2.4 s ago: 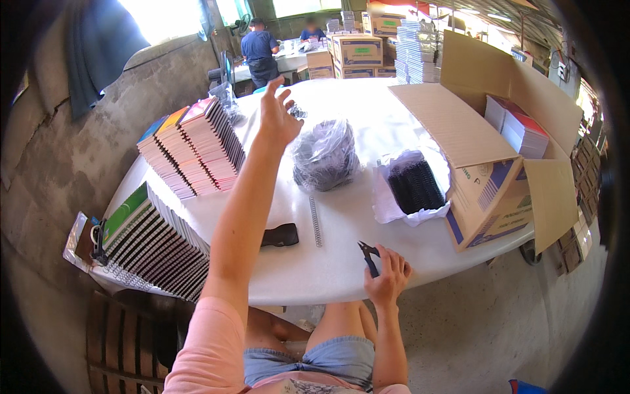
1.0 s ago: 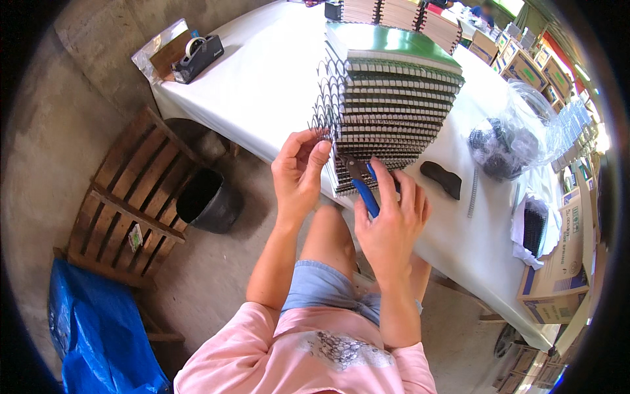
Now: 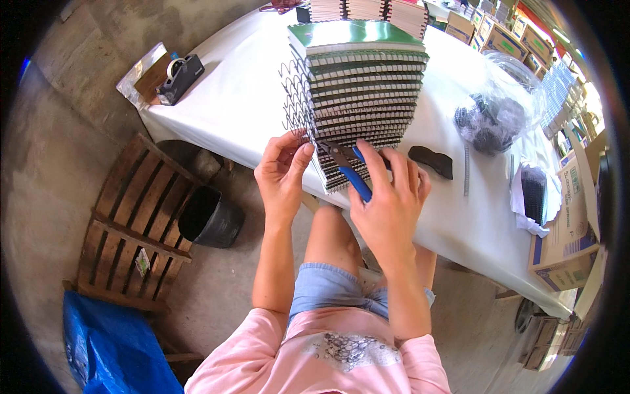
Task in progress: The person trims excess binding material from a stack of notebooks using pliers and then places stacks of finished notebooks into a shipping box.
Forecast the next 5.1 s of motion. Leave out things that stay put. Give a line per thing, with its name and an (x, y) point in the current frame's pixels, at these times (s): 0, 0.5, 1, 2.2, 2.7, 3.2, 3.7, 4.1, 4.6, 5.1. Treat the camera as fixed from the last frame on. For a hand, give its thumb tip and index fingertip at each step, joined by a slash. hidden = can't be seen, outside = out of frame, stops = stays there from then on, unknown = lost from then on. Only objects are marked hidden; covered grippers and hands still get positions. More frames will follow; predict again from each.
blue-handled cutting pliers: (348, 164) (337, 160) (343, 162) (347, 154) (355, 148) (346, 149) (346, 150) (353, 147) (347, 142) (345, 141)
bunch of black spiral coil offcuts: hidden hidden (276, 156) (286, 148) (283, 148) (283, 152) (292, 168) (270, 160) (284, 136) (279, 136)
left hand: (310, 147)/(303, 132) (307, 147)/(300, 134) (265, 156)/(264, 145) (310, 130)/(305, 125) (303, 132)/(301, 123) (303, 132)/(301, 123) (304, 142)/(295, 133) (254, 143)/(274, 128) (305, 114)/(302, 106) (298, 111)/(295, 106)
right hand: (356, 183)/(363, 147) (348, 185)/(350, 149) (351, 183)/(352, 148) (357, 177)/(358, 144) (361, 169)/(368, 129) (355, 168)/(363, 129) (357, 174)/(355, 136) (360, 170)/(366, 127) (354, 163)/(362, 124) (351, 163)/(361, 128)

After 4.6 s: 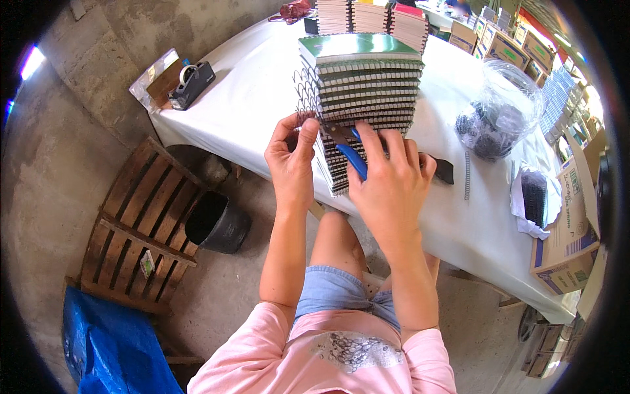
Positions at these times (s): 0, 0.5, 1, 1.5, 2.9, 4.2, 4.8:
blue-handled cutting pliers: (349, 147) (348, 145) (346, 147) (345, 146) (359, 150) (355, 136) (350, 129)
bunch of black spiral coil offcuts: (291, 141) (287, 140) (286, 142) (284, 143) (281, 157) (282, 140) (282, 127)
left hand: (311, 120)/(308, 113) (304, 118)/(302, 113) (303, 119)/(298, 113) (305, 122)/(300, 113) (268, 141)/(280, 132) (296, 116)/(301, 109) (309, 107)/(305, 96)
right hand: (356, 166)/(363, 130) (354, 166)/(362, 133) (352, 169)/(363, 134) (351, 162)/(359, 136) (366, 166)/(370, 134) (362, 159)/(364, 127) (358, 149)/(366, 108)

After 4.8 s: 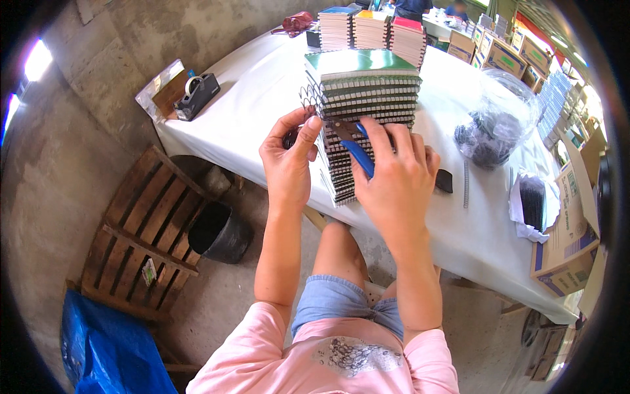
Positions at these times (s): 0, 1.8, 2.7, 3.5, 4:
blue-handled cutting pliers: (354, 142) (353, 139) (466, 228) (479, 228) (391, 152)
bunch of black spiral coil offcuts: (290, 139) (288, 141) (481, 116) hidden hidden
left hand: (316, 120)/(312, 110) (308, 119)/(312, 110) (489, 101)/(489, 99) (321, 160)/(307, 128) (328, 105)/(296, 75)
right hand: (361, 161)/(369, 121) (354, 156)/(364, 129) (464, 235)/(477, 223) (474, 238)/(487, 219) (389, 168)/(391, 125)

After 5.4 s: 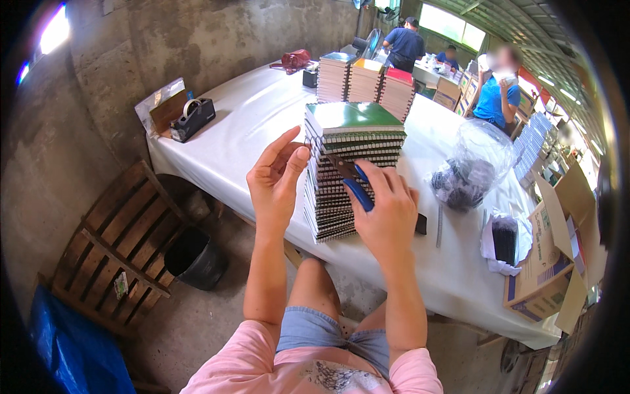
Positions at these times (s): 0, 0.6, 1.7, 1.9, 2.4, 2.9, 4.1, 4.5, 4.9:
blue-handled cutting pliers: (354, 179) (353, 170) (404, 198) (441, 246) (443, 262) (450, 265) (383, 205) (360, 180) (352, 178)
few black spiral coil offcuts: (301, 150) (306, 150) (304, 171) (403, 254) hidden hidden hidden hidden hidden
left hand: (304, 150)/(294, 128) (318, 150)/(316, 136) (310, 183)/(308, 163) (395, 262)/(403, 244) (505, 160)/(503, 135) (409, 237)/(403, 212) (340, 169)/(342, 130) (332, 175)/(342, 131) (332, 174)/(343, 131)
right hand: (361, 194)/(363, 164) (353, 186)/(365, 149) (397, 207)/(415, 178) (436, 253)/(449, 238) (440, 272)/(451, 257) (447, 272)/(456, 257) (376, 217)/(382, 186) (356, 196)/(355, 164) (350, 195)/(350, 162)

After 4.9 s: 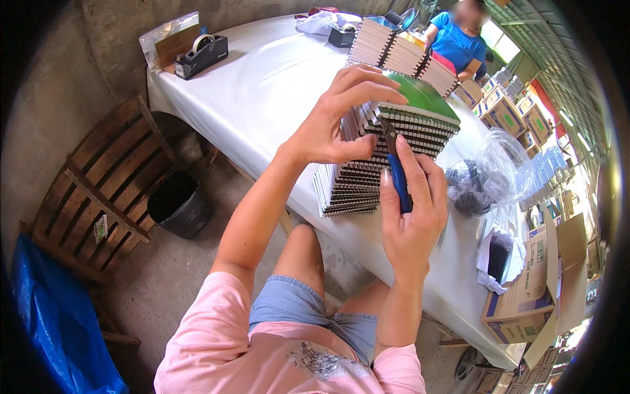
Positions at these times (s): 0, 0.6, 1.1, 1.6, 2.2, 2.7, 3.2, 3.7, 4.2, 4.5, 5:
blue-handled cutting pliers: (396, 162) (387, 169) (381, 168) (386, 180) (373, 169) (376, 175) (367, 175) (372, 180) (363, 184) stops
left hand: (373, 150)/(395, 104) (368, 147)/(391, 104) (361, 142)/(389, 102) (353, 136)/(384, 97) (346, 133)/(385, 97) (345, 133)/(382, 98) (345, 132)/(381, 96) (344, 131)/(381, 96) (342, 130)/(379, 96) stops
right hand: (386, 179)/(399, 143) (395, 182)/(381, 162) (372, 184)/(389, 154) (374, 191)/(395, 160) (368, 183)/(380, 154) (368, 190)/(374, 165) (359, 190)/(373, 163) (362, 195)/(373, 168) (355, 195)/(364, 172) (357, 197)/(368, 172) (351, 196)/(364, 168)

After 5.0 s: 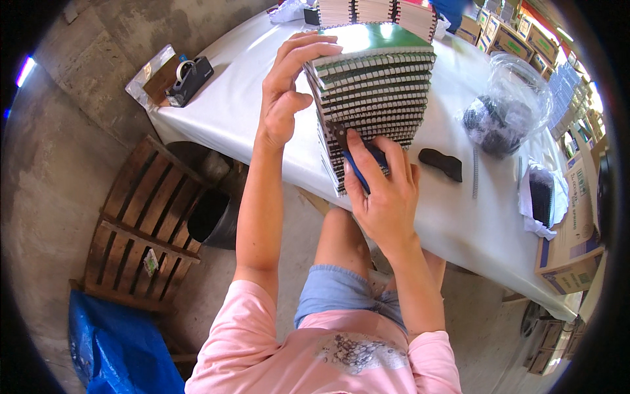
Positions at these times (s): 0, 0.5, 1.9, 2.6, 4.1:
blue-handled cutting pliers: (355, 154) (357, 160) (354, 164) (354, 169) (343, 176)
right hand: (350, 169)/(351, 136) (349, 173)/(355, 139) (352, 179)/(353, 145) (350, 181)/(355, 148) (342, 176)/(338, 163)

